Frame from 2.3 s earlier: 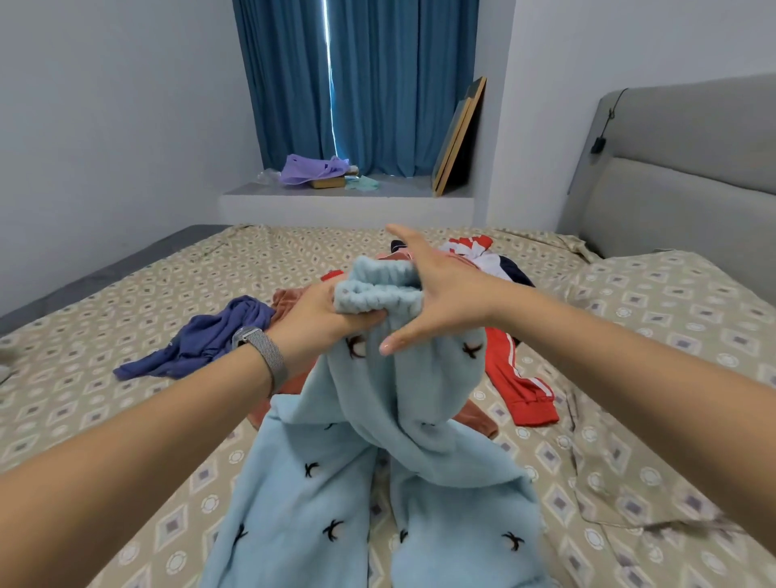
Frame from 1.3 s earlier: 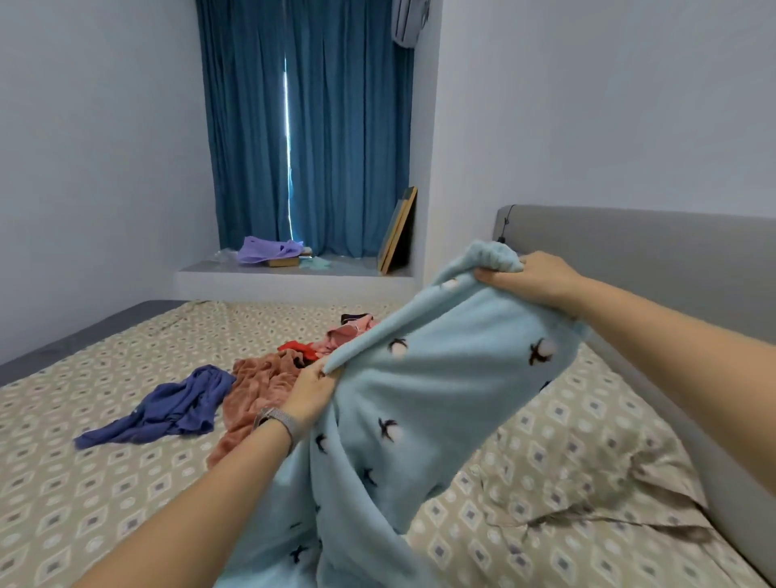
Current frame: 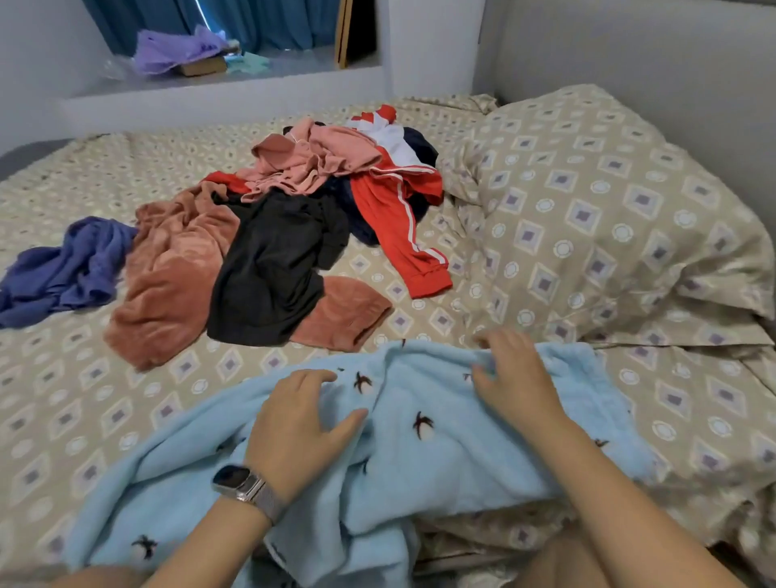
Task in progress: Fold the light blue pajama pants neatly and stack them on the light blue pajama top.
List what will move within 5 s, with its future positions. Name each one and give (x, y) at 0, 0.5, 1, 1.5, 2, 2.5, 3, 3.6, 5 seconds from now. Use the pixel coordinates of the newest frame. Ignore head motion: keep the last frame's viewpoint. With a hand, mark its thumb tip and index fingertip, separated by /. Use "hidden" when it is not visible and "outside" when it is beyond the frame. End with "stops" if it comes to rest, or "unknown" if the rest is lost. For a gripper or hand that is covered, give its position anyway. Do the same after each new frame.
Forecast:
light blue pajama pants: (382, 455) (350, 473) (299, 422) (292, 406) (282, 419) (277, 418) (303, 419) (320, 401) (286, 410)
left hand: (360, 411)/(336, 379) (169, 510)/(97, 511) (81, 322)/(90, 307) (135, 443)/(142, 415) (82, 487)/(110, 453) (177, 465)/(188, 456) (231, 359)/(241, 346) (273, 349)/(270, 325) (293, 488)/(244, 385)
right hand: (479, 371)/(477, 344) (362, 414)/(305, 390) (344, 404)/(301, 384) (332, 407)/(303, 388) (338, 401)/(316, 392) (310, 388)/(313, 399) (364, 372)/(381, 363) (390, 326)/(388, 314) (340, 312)/(322, 320)

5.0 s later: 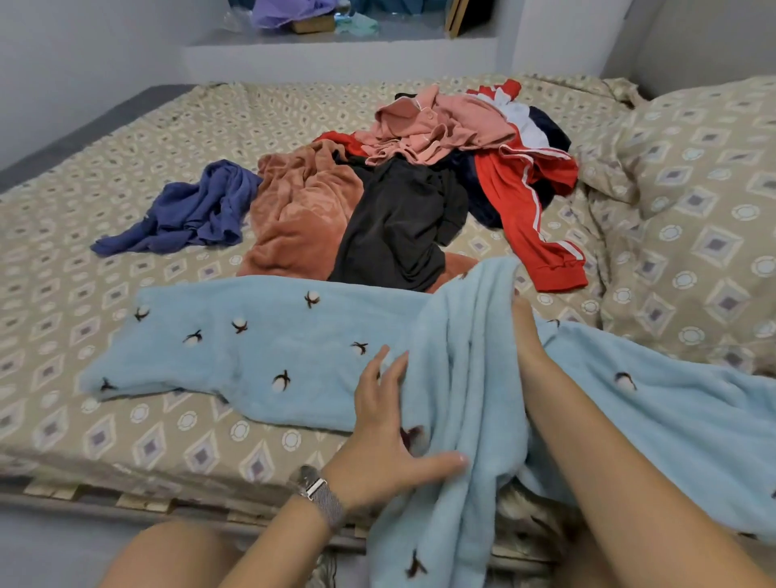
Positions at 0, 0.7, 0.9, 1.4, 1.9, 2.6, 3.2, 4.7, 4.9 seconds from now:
light blue pajama pants: (443, 382) (418, 379) (416, 384) (386, 381) (365, 350) (377, 355) (390, 350) (443, 384) (437, 392)
left hand: (464, 463)/(415, 349) (408, 501)/(390, 446) (392, 496)/(405, 475) (296, 403)/(306, 409) (173, 286)/(158, 283) (127, 295)/(120, 304) (324, 409)/(335, 372) (379, 435)/(393, 428) (351, 397)/(348, 385)
right hand: (493, 292)/(481, 298) (457, 316)/(454, 332) (451, 327)/(451, 331) (445, 315)/(445, 327) (385, 287)/(406, 305) (454, 289)/(460, 299) (432, 479)/(442, 433) (475, 471)/(463, 445) (503, 509)/(458, 429)

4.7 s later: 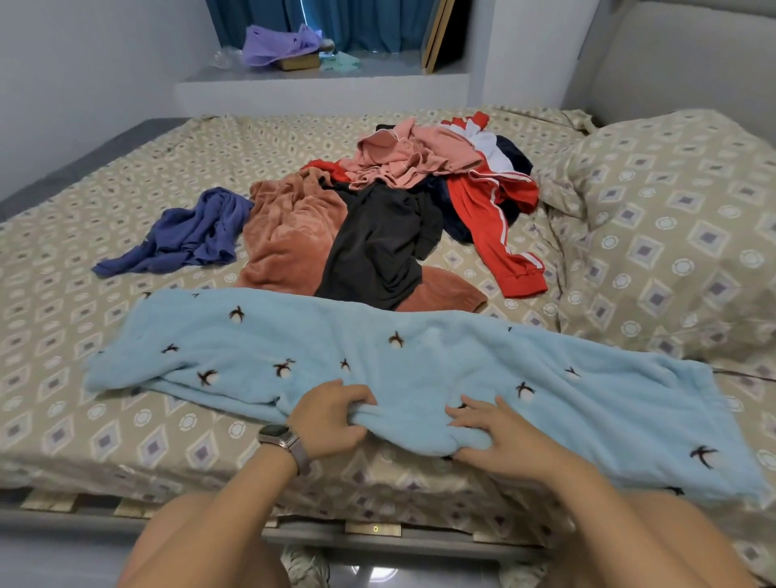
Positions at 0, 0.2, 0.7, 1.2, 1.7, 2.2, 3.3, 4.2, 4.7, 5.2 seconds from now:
light blue pajama pants: (418, 376) (414, 384) (409, 384) (378, 367) (358, 353) (415, 381) (457, 373) (457, 394) (479, 395) (464, 390)
left hand: (363, 420)/(376, 416) (338, 391)/(335, 382) (270, 377)/(209, 382) (216, 365)/(222, 361) (206, 296)/(192, 289) (371, 397)/(395, 382) (440, 411)/(458, 379) (526, 398)/(509, 350) (459, 380)/(445, 317) (512, 397)/(493, 358)
right hand: (448, 450)/(438, 428) (475, 485)/(433, 416) (424, 457)/(422, 442) (358, 422)/(361, 382) (359, 408)/(359, 377) (440, 289)/(417, 314) (459, 350)/(497, 317) (649, 417)/(729, 420) (692, 423)/(704, 433) (660, 399)/(678, 399)

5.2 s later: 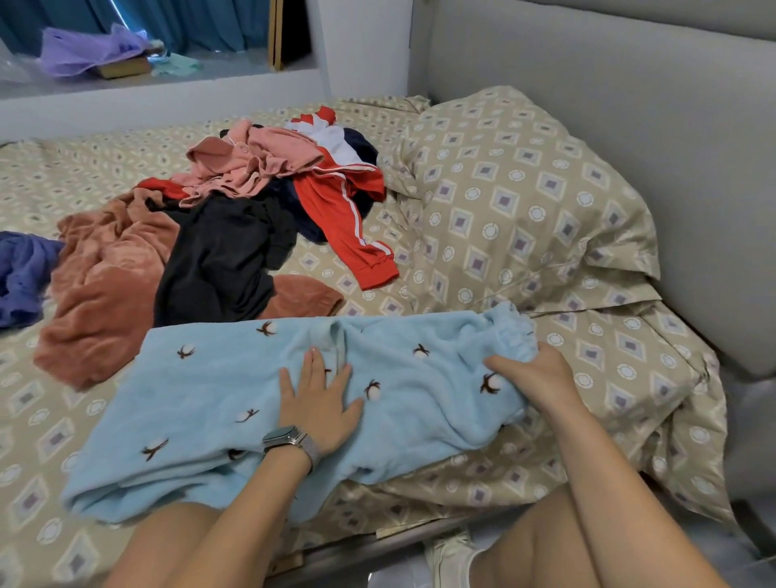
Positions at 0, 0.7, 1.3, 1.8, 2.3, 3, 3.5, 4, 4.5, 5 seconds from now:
light blue pajama pants: (315, 400) (231, 373) (201, 406) (193, 413) (221, 403) (216, 403) (226, 393) (225, 405) stops
left hand: (363, 392)/(348, 357) (105, 392)/(190, 391) (142, 394)/(120, 382) (142, 396)/(131, 361) (198, 435)/(204, 376) (117, 368)/(108, 363) (137, 313)/(138, 326) (205, 381)/(180, 345) (187, 465)/(151, 378) (152, 355)/(160, 326)
right hand: (486, 356)/(500, 352) (87, 354)/(123, 307) (202, 388)/(230, 340) (194, 399)/(229, 337) (291, 447)/(262, 390) (261, 472)/(320, 414) (218, 344)/(248, 290) (204, 361)/(229, 310) (265, 456)/(290, 336) (254, 326)/(262, 300)

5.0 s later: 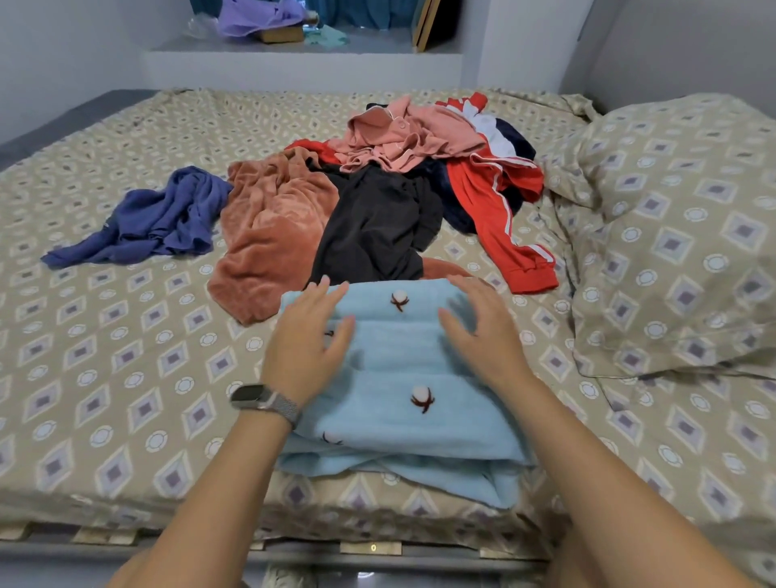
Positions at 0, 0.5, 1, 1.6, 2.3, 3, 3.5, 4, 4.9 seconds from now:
light blue pajama pants: (398, 382) (393, 387) (397, 379) (391, 368) outside outside outside outside outside
left hand: (350, 314)/(348, 286) (386, 336)/(349, 315) (343, 369)/(317, 388) (323, 346)/(321, 353) unknown
right hand: (440, 309)/(443, 283) (404, 332)/(430, 297) (466, 393)/(475, 394) (449, 348)/(437, 358) outside outside outside outside outside

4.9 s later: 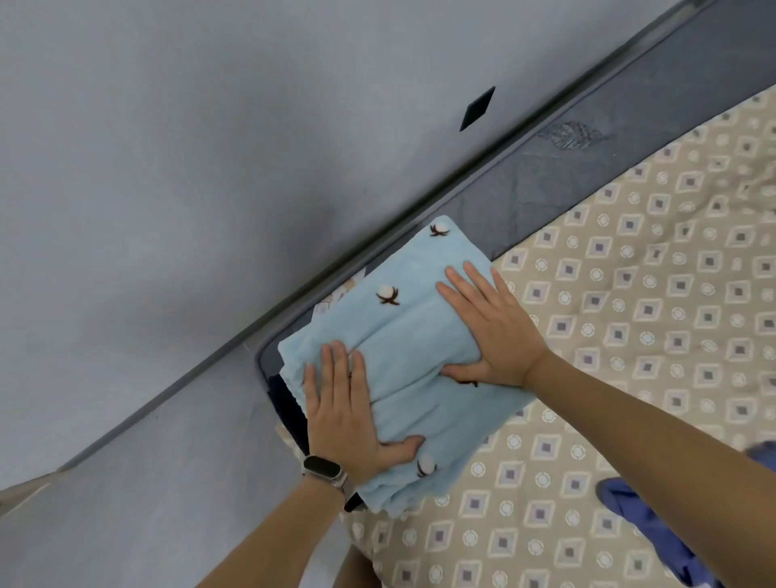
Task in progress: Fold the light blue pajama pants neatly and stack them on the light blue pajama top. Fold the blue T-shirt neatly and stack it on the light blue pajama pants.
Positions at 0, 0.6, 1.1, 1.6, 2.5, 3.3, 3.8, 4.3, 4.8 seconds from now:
light blue pajama pants: (406, 352) (407, 352) (423, 337) (423, 337) (423, 337) (423, 337) (423, 337) (423, 337) hidden
blue T-shirt: (661, 527) (661, 527) (661, 527) (661, 527) outside outside hidden hidden hidden
left hand: (423, 429)/(358, 357) (411, 403)/(359, 348) (513, 449)/(501, 407) outside/(661, 557) outside unknown
right hand: (434, 363)/(439, 283) (438, 350)/(442, 277) (589, 403)/(594, 380) outside (726, 585)/outside outside unknown

